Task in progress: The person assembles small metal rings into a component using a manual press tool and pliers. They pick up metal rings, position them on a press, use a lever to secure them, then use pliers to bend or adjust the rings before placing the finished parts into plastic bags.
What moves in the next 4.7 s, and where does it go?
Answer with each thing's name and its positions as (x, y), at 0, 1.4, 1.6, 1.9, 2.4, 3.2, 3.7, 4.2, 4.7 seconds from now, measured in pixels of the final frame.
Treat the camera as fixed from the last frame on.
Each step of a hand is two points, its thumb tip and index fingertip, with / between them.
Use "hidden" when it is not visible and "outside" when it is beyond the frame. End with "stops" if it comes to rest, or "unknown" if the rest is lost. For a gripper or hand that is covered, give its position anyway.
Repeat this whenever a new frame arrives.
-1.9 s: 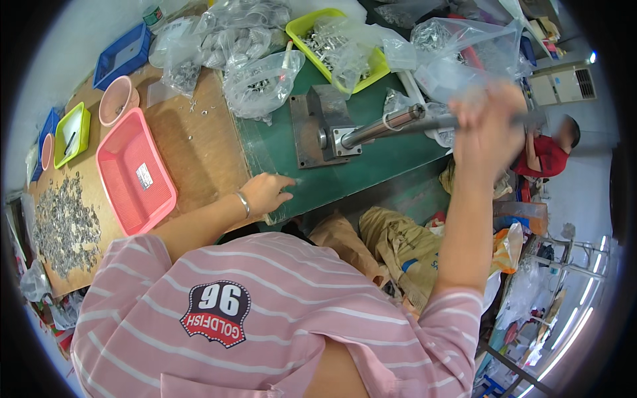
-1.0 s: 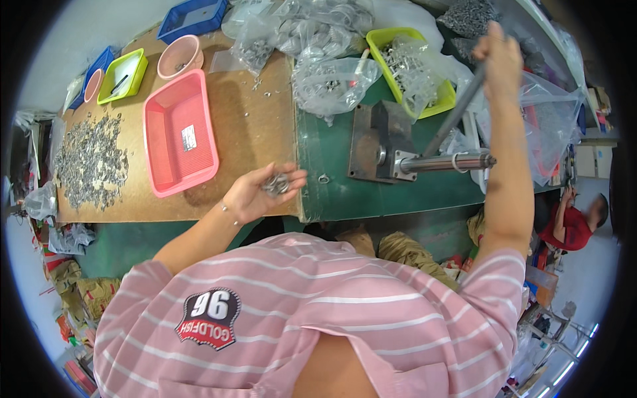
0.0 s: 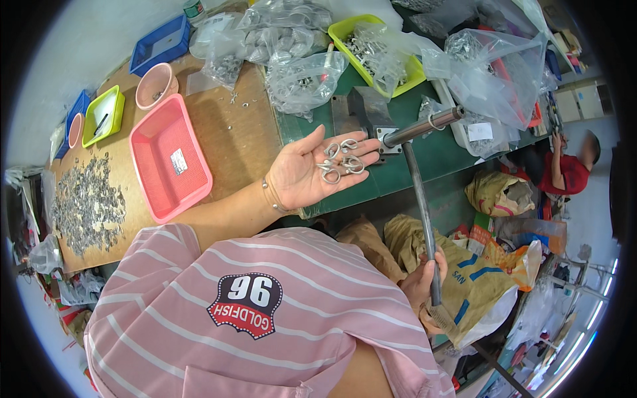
steel press lever: (423, 214) (414, 68) (400, 70) (424, 62) (431, 213) (445, 221) (431, 214) stops
handful of silver rings: (339, 161) (280, 178) (249, 197) (289, 190) (322, 153) (404, 101) (364, 110) (285, 182) (272, 176)
silver ring: (434, 120) (434, 120) (434, 120) (434, 120) (434, 120) (440, 123) (410, 85) hidden hidden
left hand: (321, 124)/(365, 134) (290, 152)/(304, 155) (257, 171)/(270, 170) (307, 168)/(314, 166) (342, 132)/(344, 134) (422, 131)/(421, 117) (387, 86)/(405, 76) (288, 166)/(297, 164) (264, 154)/(281, 153)
right hand: (431, 265)/(436, 253) outside/(419, 6) (385, 10)/(395, 19) (420, 2)/(426, 15) (428, 261)/(435, 258) (418, 250)/(428, 251) (403, 247)/(413, 236) (322, 178)/(321, 171) (311, 164)/(308, 156)

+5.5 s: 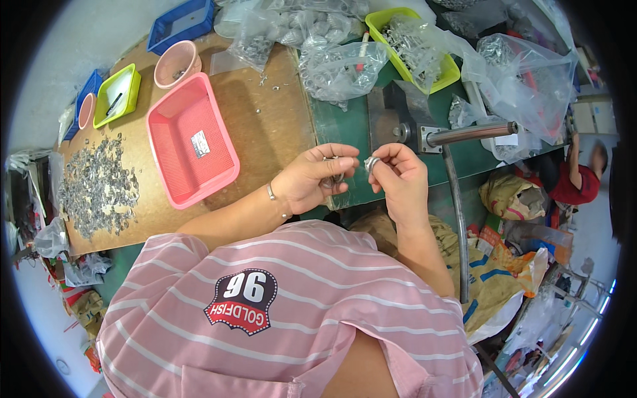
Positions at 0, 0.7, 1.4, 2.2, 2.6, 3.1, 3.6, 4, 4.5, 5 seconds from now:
handful of silver rings: (333, 177) (341, 170) (366, 166) (481, 101) (477, 101) (471, 95) (470, 88) (470, 96) (469, 106) (468, 101)
silver ring: (371, 165) (386, 169) (402, 193) (510, 141) (508, 140) (504, 138) (513, 150) (505, 136) (506, 145) (505, 144)
silver ring: hidden (366, 159) (398, 173) (511, 123) (505, 119) (504, 123) (510, 135) (499, 122) stops
left hand: (345, 158)/(352, 154) (357, 154)/(361, 153) (389, 166)/(397, 162) (512, 112)/(505, 112) (504, 114)/(498, 110) (502, 113)/(497, 102) (502, 102)/(498, 97) (492, 112)/(490, 111) (494, 127)/(498, 115) (491, 126)/(493, 115)
right hand: (370, 160)/(373, 157) (380, 161)/(376, 153) (395, 185)/(406, 178) (497, 133)/(532, 137) (502, 131)/(520, 118) (492, 131)/(520, 123) (500, 141)/(541, 144) (495, 131)/(534, 126) (497, 136)/(521, 129) (496, 135)/(522, 126)

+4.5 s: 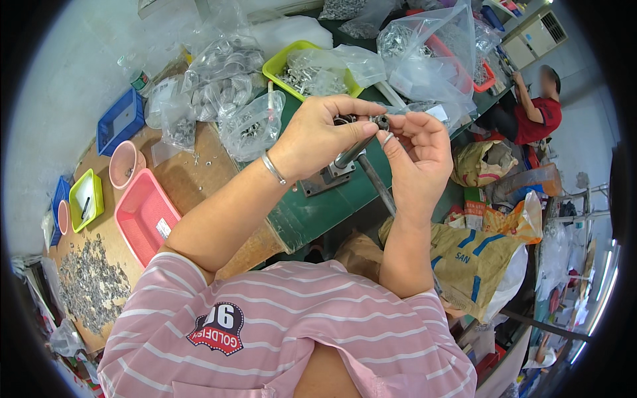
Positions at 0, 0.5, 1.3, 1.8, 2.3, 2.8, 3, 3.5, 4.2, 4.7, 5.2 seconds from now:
handful of silver rings: (343, 120) (342, 117) hidden hidden (305, 228) (271, 237) (285, 235) (310, 248) (315, 287) (322, 341) (328, 383)
silver ring: (387, 139) (387, 138) (407, 140) hidden hidden hidden hidden hidden hidden hidden hidden
silver ring: (381, 122) (381, 122) (385, 123) (404, 118) hidden hidden hidden hidden hidden hidden hidden
left hand: (374, 127)/(380, 112) (372, 128)/(376, 114) (366, 119)/(375, 115) (374, 114)/(387, 119) (314, 200)/(323, 211) (274, 223)/(281, 214) (288, 222)/(299, 214) (316, 229)/(332, 234) (332, 282)/(334, 291) (340, 344)/(340, 345) (340, 389)/(337, 388)
right hand: (382, 134)/(407, 113) (382, 134)/(408, 108) (396, 134)/(407, 115) (405, 123)/(417, 105) (319, 223)/(308, 215) (356, 251)/(355, 245) (318, 253)/(314, 238) (325, 251)/(322, 245) (319, 309)/(323, 301) (346, 356)/(349, 355) (338, 393)/(341, 392)

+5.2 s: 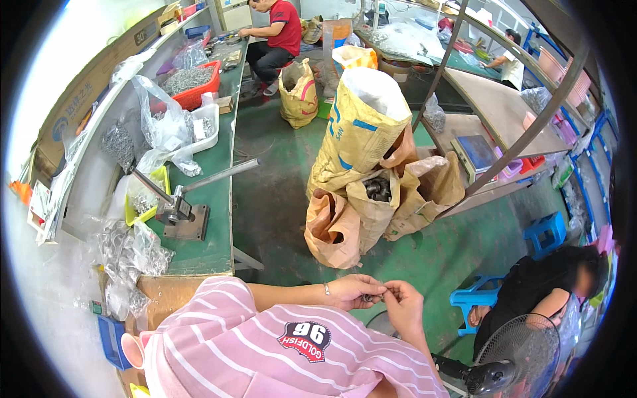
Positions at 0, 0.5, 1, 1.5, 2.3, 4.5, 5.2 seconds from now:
handful of silver rings: (366, 297) (366, 283) (366, 269) (428, 236) (500, 199) (564, 184) (585, 193)
left hand: (382, 287)/(382, 289) (366, 285)/(370, 287) (382, 265)/(382, 269) (437, 232)/(439, 234) (505, 190)/(509, 201) (565, 184)/(567, 187) (587, 192)/(588, 198)
right hand: (386, 291)/(386, 287) (371, 294)/(375, 290) (384, 274)/(390, 272) (447, 232)/(446, 236) (505, 198)/(509, 191) (580, 198)/(581, 196) (584, 217)/(585, 218)

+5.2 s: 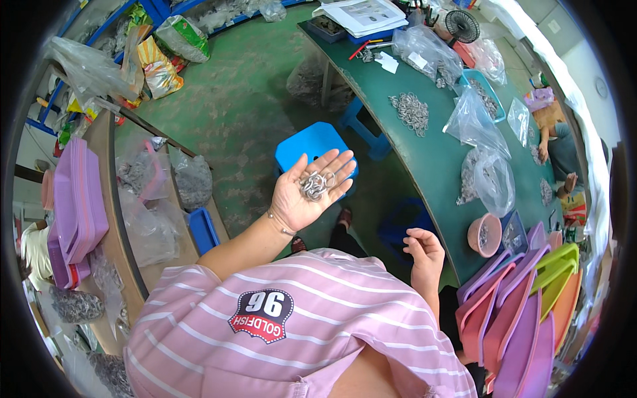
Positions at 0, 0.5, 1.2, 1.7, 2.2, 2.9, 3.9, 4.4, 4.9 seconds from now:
handful of silver rings: (315, 185) (305, 153) (306, 163) (309, 160) (320, 149) (360, 117) (377, 97) (389, 106) hidden
bunch of ornate silver rings: (365, 55) (365, 55) (361, 55) (369, 52) (413, 64) (434, 76) (422, 87) (432, 106) (441, 157)
left hand: (305, 157)/(334, 151) (306, 135)/(313, 129) (299, 150)/(304, 142) (302, 149)/(307, 141) (316, 137)/(322, 131) (366, 106)/(370, 106) (393, 99)/(392, 102) (403, 110)/(401, 114) (415, 162)/(412, 161)
right hand: (409, 239)/(411, 232) (406, 138)/(403, 134) (354, 64)/(364, 53) (362, 61)/(368, 55) (420, 67)/(411, 65) (443, 88)/(430, 78) (436, 108)/(421, 94) (440, 123)/(425, 108) (431, 162)/(436, 160)

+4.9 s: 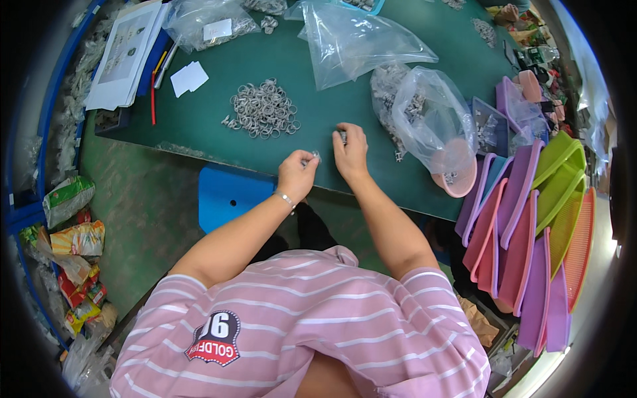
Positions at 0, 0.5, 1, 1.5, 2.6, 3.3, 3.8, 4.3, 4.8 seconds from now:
bunch of ornate silver rings: (342, 137) (333, 150) stops
ornate silver ring: hidden hidden (348, 148) (339, 185) (326, 250) (328, 271) (309, 148) (314, 146) (314, 146)
left hand: (317, 160)/(313, 159) (315, 162)/(315, 161) (329, 158)/(329, 158) (337, 193)/(338, 179) (319, 263)/(309, 240) (313, 280)/(305, 255) (311, 158)/(307, 143) (307, 148)/(300, 136) (320, 162)/(319, 151)
right hand: (336, 137)/(340, 127) (358, 153)/(361, 141) (355, 148)/(353, 140) (338, 200)/(342, 191) (327, 271)/(328, 259) (323, 289)/(340, 274) (365, 148)/(367, 141) (365, 153)/(368, 150) (349, 152)/(345, 148)

